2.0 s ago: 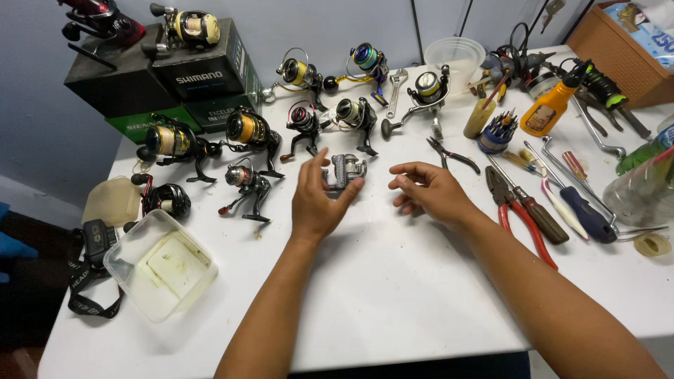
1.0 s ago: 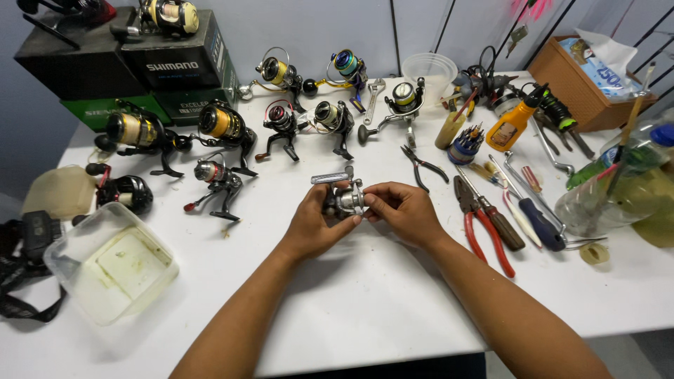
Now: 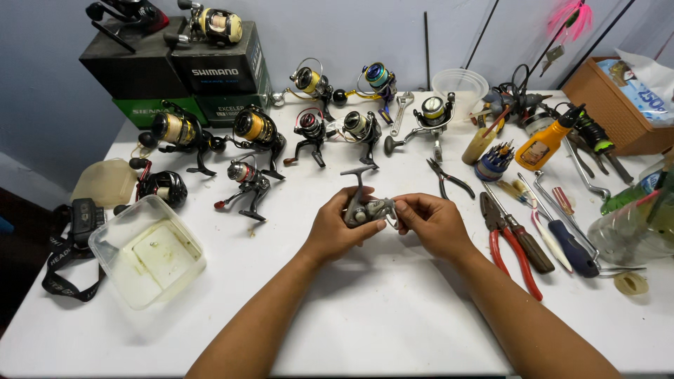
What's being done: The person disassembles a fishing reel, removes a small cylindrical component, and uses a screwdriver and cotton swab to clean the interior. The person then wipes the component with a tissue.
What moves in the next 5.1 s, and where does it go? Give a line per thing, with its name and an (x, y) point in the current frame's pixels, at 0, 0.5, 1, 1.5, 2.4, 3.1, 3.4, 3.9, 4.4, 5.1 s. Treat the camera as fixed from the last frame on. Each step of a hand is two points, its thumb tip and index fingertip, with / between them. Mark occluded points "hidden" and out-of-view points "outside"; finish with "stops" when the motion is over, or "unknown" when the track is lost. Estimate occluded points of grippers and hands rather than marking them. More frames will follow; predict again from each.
small silver-grey spinning reel: (365, 211) (374, 212) (396, 222) (385, 210) (388, 207) (380, 212) (375, 214) (375, 211) (379, 218) (370, 210)
left hand: (384, 227)/(373, 195) (353, 188)/(387, 215) (382, 206)/(399, 264) (366, 194)/(384, 217) (387, 223)/(376, 189) (373, 219)/(379, 192) (377, 221)/(372, 193) (371, 212)/(372, 196) (374, 212)/(380, 201) (373, 208)/(374, 193)
right hand: (397, 205)/(392, 204) (402, 224)/(391, 191) (409, 195)/(392, 194) (420, 197)/(399, 185) (404, 215)/(389, 207) (406, 205)/(401, 208) (397, 212)/(396, 210) (406, 209)/(402, 203) (401, 212)/(399, 207) (398, 211)/(397, 205)

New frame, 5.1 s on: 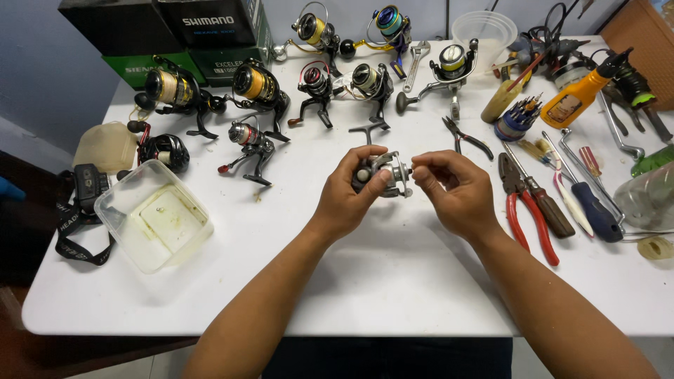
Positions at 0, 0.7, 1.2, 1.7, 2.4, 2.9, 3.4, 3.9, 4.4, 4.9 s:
small silver-grey spinning reel: (381, 174) (383, 174) (379, 178) (381, 174) (383, 177) (383, 185) (385, 179) (384, 194) (381, 180) (385, 187)
small round grey drag knob: (409, 172) (410, 171) (407, 175) (410, 170) (411, 174) (405, 180) (409, 174) (404, 186) (407, 177) (405, 180)
left hand: (385, 172)/(385, 156) (387, 176)/(385, 154) (387, 180)/(384, 156) (392, 179)/(385, 152) (384, 174)/(384, 158) (382, 171)/(383, 160) (382, 169)/(386, 160) (384, 173)/(397, 175) (391, 180)/(385, 156) (384, 172)/(394, 173)
right hand: (412, 175)/(411, 168) (412, 178)/(414, 167) (409, 183)/(410, 186) (416, 170)/(416, 162) (415, 172)/(413, 167) (411, 184)/(407, 188) (414, 174)/(417, 163) (411, 182)/(403, 183) (409, 175)/(407, 169) (410, 179)/(405, 164)

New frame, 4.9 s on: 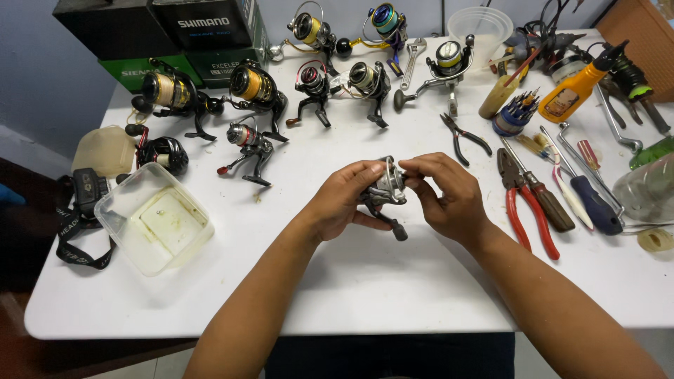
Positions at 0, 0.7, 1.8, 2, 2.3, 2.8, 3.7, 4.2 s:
left hand: (382, 170)/(392, 171) (397, 192)/(393, 159) (392, 193)/(398, 164) (392, 192)/(396, 162) (390, 191)/(390, 160) (387, 189)/(384, 158) (385, 192)/(383, 153) (386, 191)/(381, 150)
right hand: (408, 176)/(402, 161) (409, 167)/(407, 181) (407, 171)/(403, 180) (406, 174)/(402, 175) (406, 176)/(400, 169) (406, 181)/(397, 180) (405, 184)/(401, 167) (403, 187)/(401, 167)

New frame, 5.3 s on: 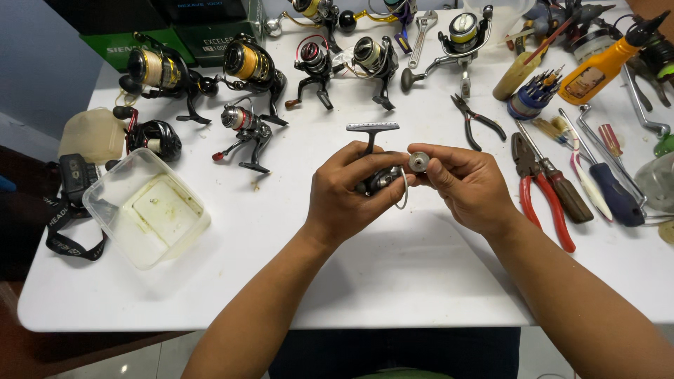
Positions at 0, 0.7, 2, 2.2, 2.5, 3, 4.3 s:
small silver-grey spinning reel: (381, 177) (379, 170) (371, 142) stops
left hand: (406, 176)/(408, 155) (399, 166)/(399, 148) (412, 175)/(413, 149) (412, 174)/(412, 150) (418, 165)/(412, 141) (416, 160)/(411, 138) (412, 160)/(419, 146)
right hand: (429, 164)/(412, 148) (427, 155)/(412, 141) (415, 164)/(409, 151) (418, 161)/(411, 151) (424, 157)/(418, 149) (432, 154)/(426, 144) (431, 150)/(426, 158)

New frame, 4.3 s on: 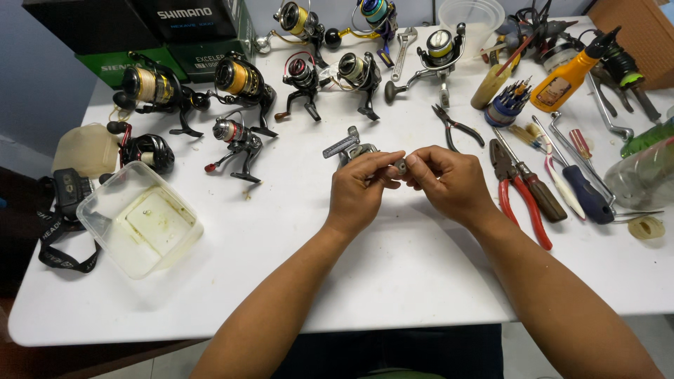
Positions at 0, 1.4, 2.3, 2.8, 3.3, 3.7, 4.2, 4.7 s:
right hand: (412, 156)/(408, 164) (400, 168)/(404, 152) (400, 165)/(402, 161) (404, 162)/(403, 158) (406, 161)/(407, 155) (408, 162)/(411, 158) (403, 165)/(404, 157) (404, 170)/(404, 164)

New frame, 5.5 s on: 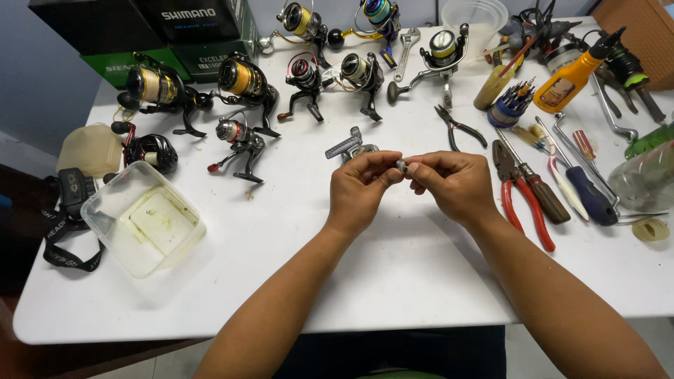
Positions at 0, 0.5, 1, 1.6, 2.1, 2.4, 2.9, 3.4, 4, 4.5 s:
left hand: (402, 171)/(398, 154) (391, 163)/(393, 145) (394, 163)/(398, 148) (399, 165)/(395, 147) (393, 168)/(393, 155) (396, 168)/(392, 147) (405, 176)/(399, 155) (395, 166)/(395, 151) (399, 172)/(399, 154) (400, 172)/(398, 151)
right hand: (411, 167)/(408, 162) (416, 159)/(412, 154) (401, 166)/(406, 157) (400, 168)/(403, 158) (401, 170)/(403, 159) (405, 166)/(407, 158) (410, 164)/(409, 158) (507, 116)/(510, 109) (573, 144)/(571, 144) (548, 149)/(550, 146)

